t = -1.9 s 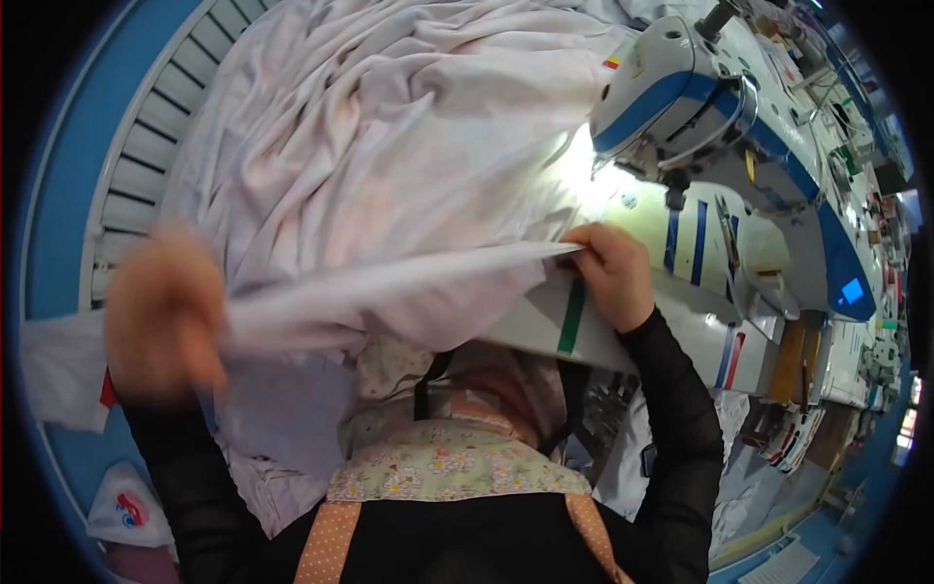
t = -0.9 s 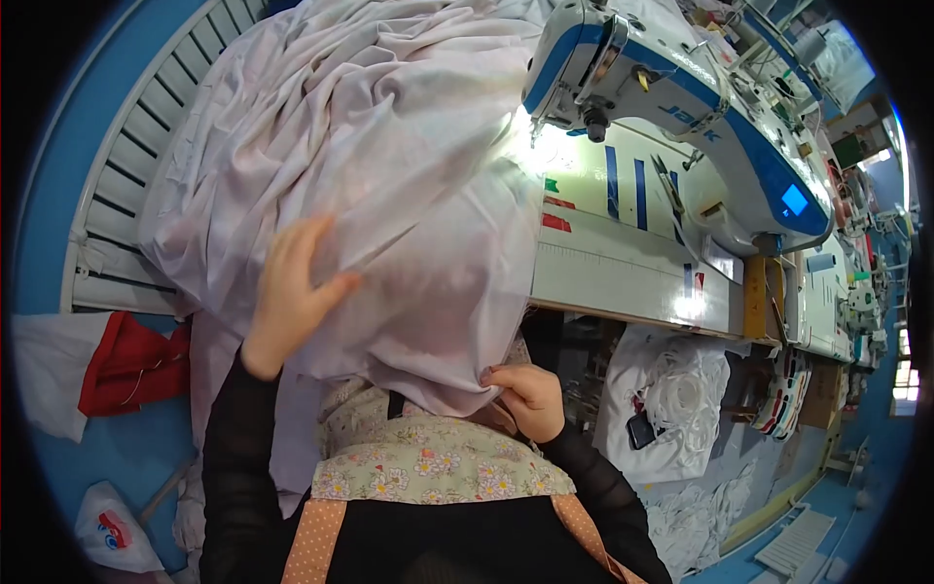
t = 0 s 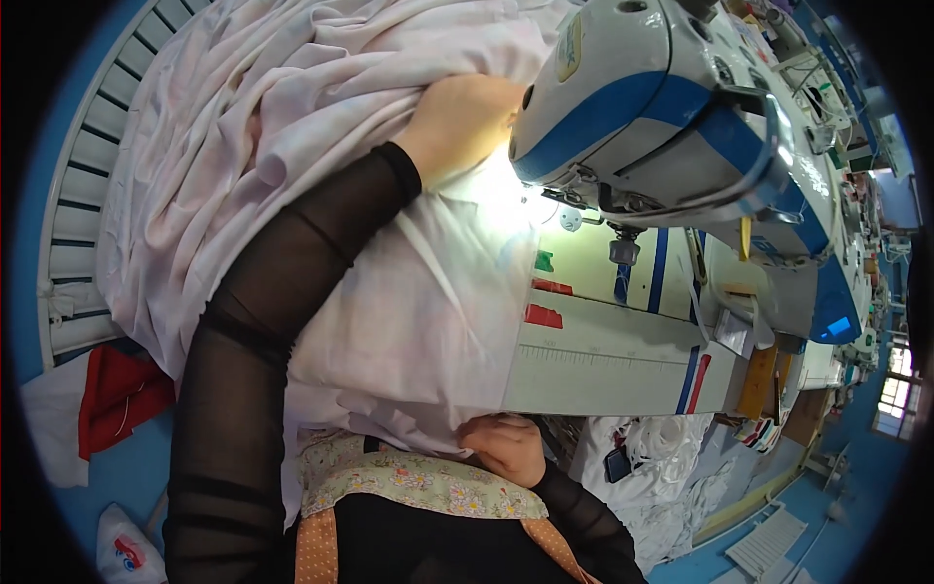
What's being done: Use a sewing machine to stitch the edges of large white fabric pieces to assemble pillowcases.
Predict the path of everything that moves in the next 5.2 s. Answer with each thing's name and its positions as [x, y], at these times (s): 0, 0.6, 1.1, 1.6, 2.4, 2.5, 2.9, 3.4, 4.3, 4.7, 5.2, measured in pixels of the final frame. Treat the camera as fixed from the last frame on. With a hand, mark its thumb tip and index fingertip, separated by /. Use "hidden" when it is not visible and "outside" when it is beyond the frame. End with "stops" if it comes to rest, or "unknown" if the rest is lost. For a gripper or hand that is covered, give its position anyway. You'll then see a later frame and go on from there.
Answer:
large pale pink-white fabric: [387, 241] [394, 236] [388, 191] [320, 204] [278, 316] [280, 337] [290, 341] [286, 343] [260, 432] [326, 250] [355, 211]
left hand: [507, 120]/[513, 113] [515, 124]/[516, 95] [523, 43]/[519, 34] [414, 287]/[430, 227] [356, 446]/[346, 435] [345, 474]/[334, 467] [367, 443]/[372, 408] [362, 421]/[364, 401] [255, 353]/[222, 329] [262, 153]/[248, 152] [288, 199]/[271, 196]
right hand: [474, 449]/[465, 440] [488, 438]/[479, 431] [499, 366]/[490, 357] [515, 301]/[502, 290] [437, 418]/[425, 418] [420, 445]/[409, 440] [414, 481]/[409, 482] [414, 498]/[401, 502] [447, 575]/[433, 576] [459, 455]/[453, 447] [460, 431]/[456, 423]

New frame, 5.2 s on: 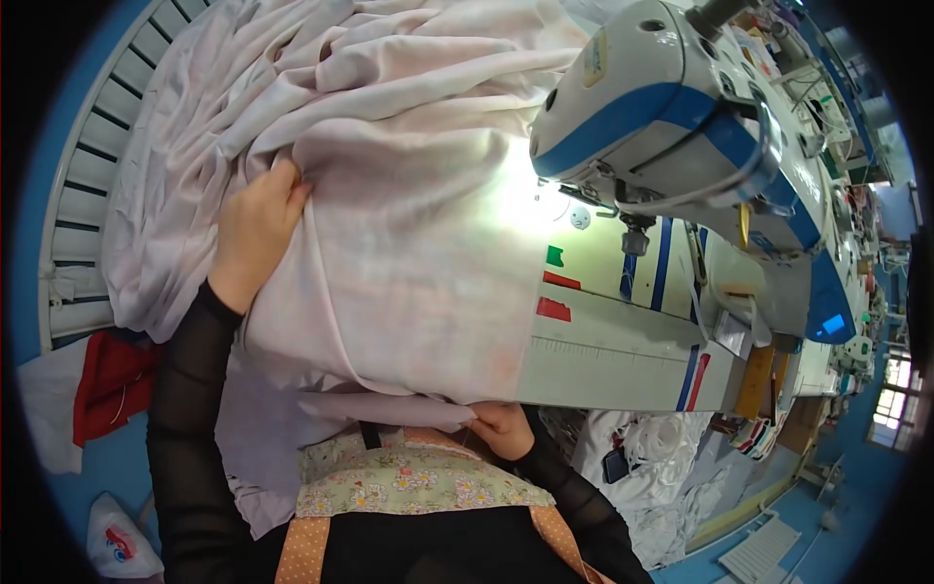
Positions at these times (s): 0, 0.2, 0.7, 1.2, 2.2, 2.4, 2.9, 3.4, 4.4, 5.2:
large pale pink-white fabric: [372, 204] [366, 204] [366, 225] [374, 222] [350, 207] [355, 223] [332, 262] [355, 281] [318, 312] [335, 291]
left hand: [307, 189]/[291, 185] [319, 133]/[306, 127] [340, 184]/[322, 176] [378, 92]/[356, 90] [375, 40]/[372, 17] [304, 252]/[306, 198] [255, 151]/[260, 129] [306, 326]/[314, 307] [429, 447]/[430, 440] [460, 444]/[465, 450]
right hand: [464, 426]/[460, 418] [465, 424]/[462, 414] [475, 435]/[464, 424] [481, 443]/[471, 436] [520, 349]/[497, 336] [543, 366]/[518, 350] [492, 393]/[485, 386] [485, 407]/[482, 403] [483, 429]/[461, 404] [495, 434]/[517, 381]

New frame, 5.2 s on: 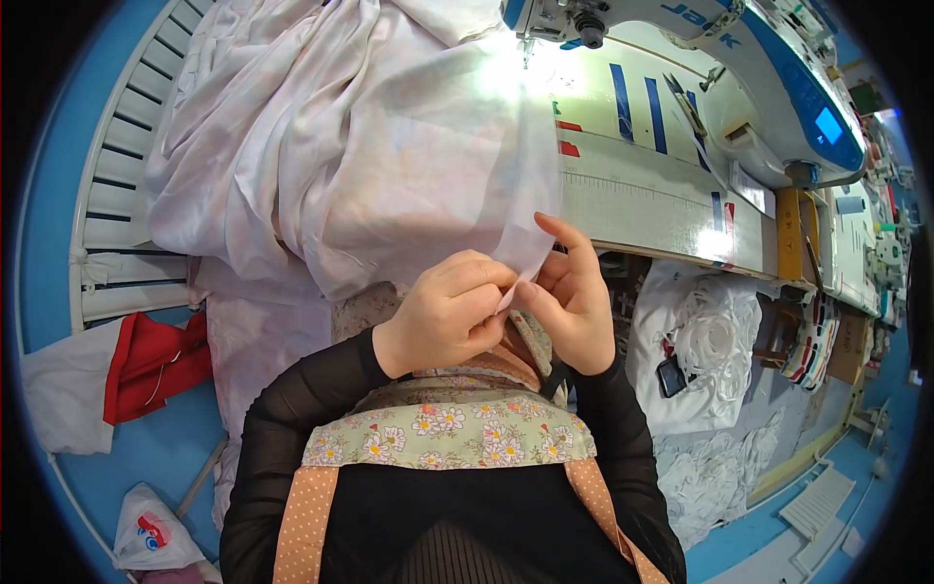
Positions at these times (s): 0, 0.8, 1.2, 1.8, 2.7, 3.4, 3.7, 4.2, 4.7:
large pale pink-white fabric: [358, 146] [348, 139] [369, 126] [388, 97] [365, 79] [329, 55] [306, 56] [343, 66] [348, 64]
left hand: [494, 304]/[498, 301] [494, 316]/[506, 305] [340, 168]/[335, 140] [355, 119]/[338, 88] [383, 8]/outside [377, 86]/[386, 68] [420, 66]/[428, 35] [503, 142]/[515, 130] [497, 150]/[512, 138]
right hand: [529, 286]/[540, 217] [546, 309]/[528, 277] [557, 293]/[546, 281] [538, 294]/[530, 282] [547, 141]/[536, 133] [547, 139]/[537, 129] [542, 143]/[532, 134] [555, 143]/[545, 131] [556, 167]/[538, 142]

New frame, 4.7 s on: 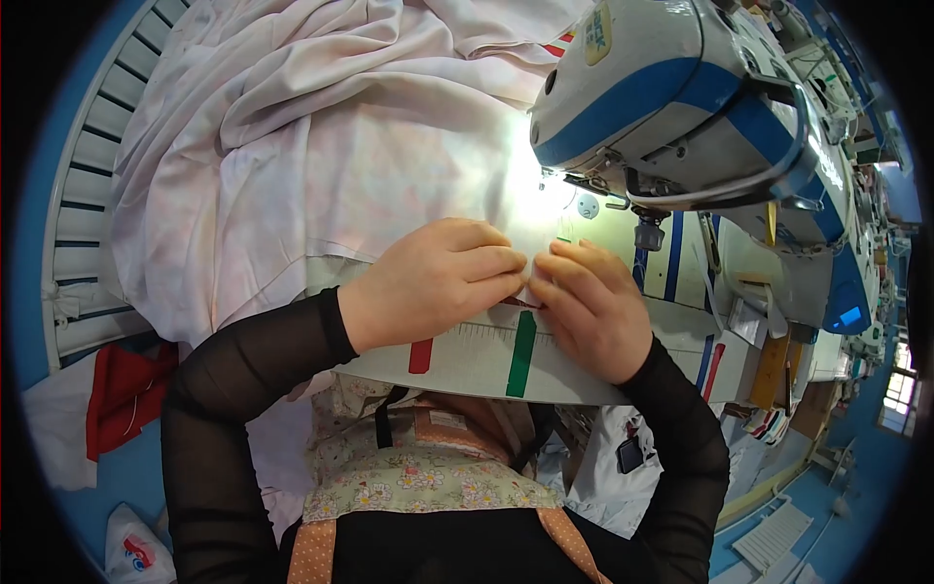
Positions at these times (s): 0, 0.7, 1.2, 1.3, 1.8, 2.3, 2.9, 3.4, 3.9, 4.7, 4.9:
large pale pink-white fabric: [321, 146] [320, 140] [310, 150] [304, 147] [307, 143] [320, 211] [346, 216] [348, 215] [350, 232] [341, 203] [309, 197]
left hand: [492, 292]/[511, 279] [503, 205]/[517, 200] [507, 198]/[504, 197] [504, 193]/[503, 192] [264, 244]/[271, 224] [483, 363]/[496, 338] [325, 384]/[322, 333] [340, 276]/[340, 215] [334, 185]/[333, 146] [487, 345]/[521, 290] [468, 343]/[504, 271]
right hand: [553, 305]/[539, 282] [582, 243]/[576, 222] [590, 230]/[592, 216] [591, 231]/[594, 213] [643, 277]/[633, 257] [444, 409]/[454, 364] [497, 422]/[502, 401] [484, 437]/[487, 400] [503, 448]/[485, 435] [487, 417]/[477, 412] [481, 405]/[471, 397]

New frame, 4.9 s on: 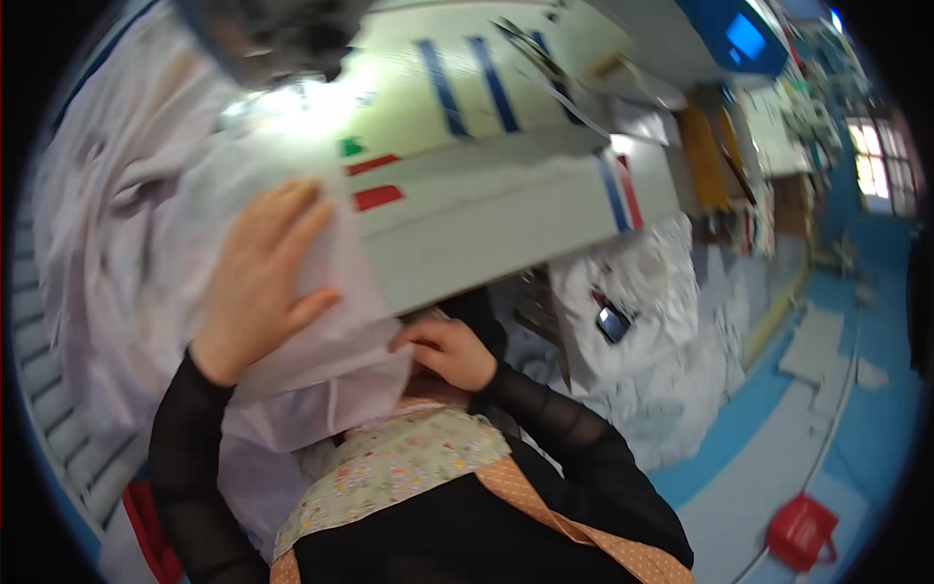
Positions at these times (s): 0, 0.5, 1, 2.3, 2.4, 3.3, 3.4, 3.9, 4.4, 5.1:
large pale pink-white fabric: [190, 248] [188, 218] [188, 218] [188, 218] [188, 218] [188, 218] [188, 218] [188, 218] [186, 220] [197, 270]
white ribbon strip: hidden [617, 275] [681, 309] [286, 115] [288, 110] [283, 108] [287, 105] [287, 108] [273, 118] [273, 118]
left hand: [334, 290]/[323, 205] [335, 286]/[324, 199] [343, 305]/[351, 241] [285, 149]/[262, 165] [280, 147]/[258, 162] [264, 149]/[248, 158] [262, 150]/[248, 158] [255, 155]/[239, 144] [317, 183]/[317, 123] [293, 253]/[271, 195]
right hand: [411, 347]/[398, 344] [605, 280]/[617, 276] [727, 304]/[723, 300] [402, 169]/[380, 116] [419, 157]/[409, 104] [387, 163]/[388, 104] [385, 164]/[386, 106] [380, 164]/[383, 106] [376, 126]/[402, 71] [457, 300]/[436, 299]

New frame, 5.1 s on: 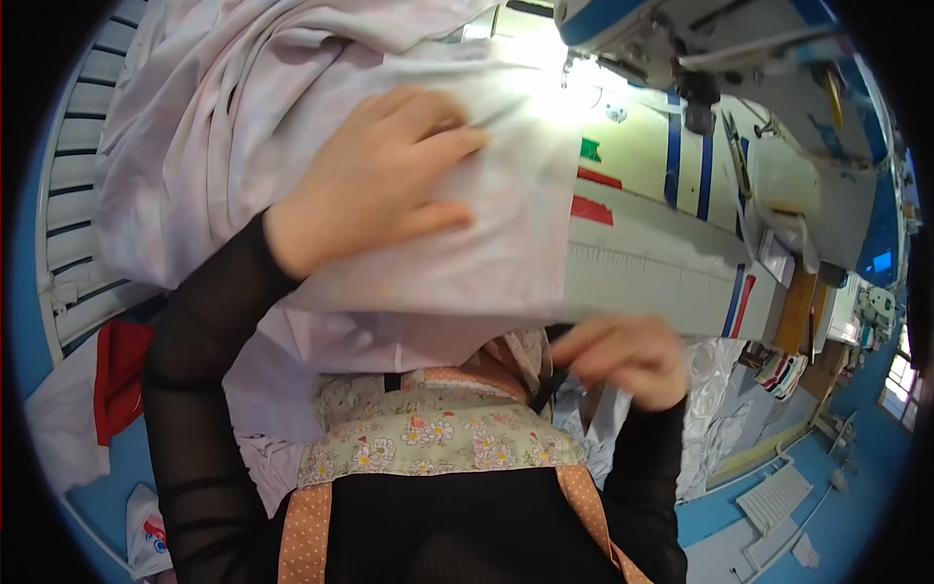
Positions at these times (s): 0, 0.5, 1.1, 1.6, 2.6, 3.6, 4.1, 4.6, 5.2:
large pale pink-white fabric: [306, 153] [357, 199] [337, 208] [323, 198] [361, 161] [368, 131] [215, 151] hidden hidden
left hand: [463, 204]/[479, 137] [406, 401]/[415, 378] [429, 464]/[446, 450] [457, 403]/[480, 375] [416, 108]/[405, 49] outside [318, 387]/[285, 370] [212, 312]/[134, 314] unknown
right hand: [607, 335]/[590, 325] [489, 379]/[476, 359] [508, 401]/[494, 393] [535, 431]/[524, 448] [543, 334]/[540, 332] [607, 152]/[602, 133] [214, 262]/[204, 242] unknown

